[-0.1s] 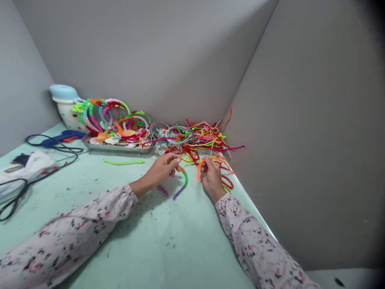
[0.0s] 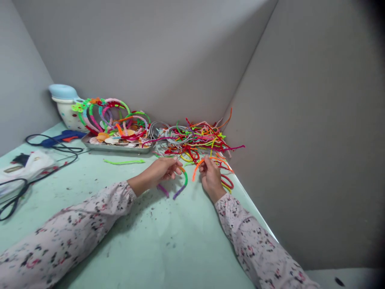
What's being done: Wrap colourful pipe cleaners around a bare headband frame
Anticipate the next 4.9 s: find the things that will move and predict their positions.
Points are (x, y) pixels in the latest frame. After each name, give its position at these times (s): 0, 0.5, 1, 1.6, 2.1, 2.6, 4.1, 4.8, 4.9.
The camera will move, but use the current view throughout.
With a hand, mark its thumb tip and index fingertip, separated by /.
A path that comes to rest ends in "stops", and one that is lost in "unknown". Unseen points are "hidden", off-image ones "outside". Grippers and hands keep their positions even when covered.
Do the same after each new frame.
orange pipe cleaner: (208, 158) (206, 159) (204, 161) (198, 162) (192, 163) (192, 165) (183, 168) (185, 168) (187, 166)
left hand: (180, 159)/(183, 166) (190, 176)/(189, 176) (183, 179)/(188, 172) (180, 176)/(181, 179) (187, 171)/(183, 176) (182, 173)/(181, 180) (184, 171)/(183, 172) (183, 168)/(183, 171) (187, 167)/(185, 174)
right hand: (207, 156)/(205, 161) (206, 156)/(203, 162) (205, 155)/(204, 162) (200, 157)/(200, 166) (195, 160)/(192, 166) (204, 156)/(200, 159) (187, 167)/(186, 171) (188, 165)/(189, 169) (188, 164)/(188, 170)

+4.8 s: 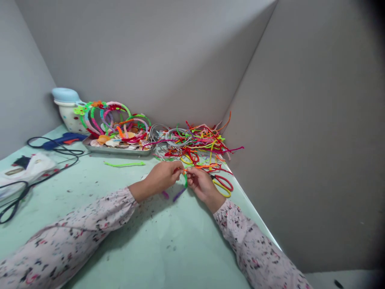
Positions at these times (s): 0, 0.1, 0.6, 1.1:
orange pipe cleaner: (185, 172) (187, 170) (186, 166) (179, 151)
left hand: (184, 171)/(183, 175) (187, 171)/(185, 177) (182, 166)/(179, 172) (175, 150)/(174, 154)
right hand: (188, 168)/(189, 173) (188, 168)/(188, 173) (186, 164)/(187, 169) (180, 150)/(181, 154)

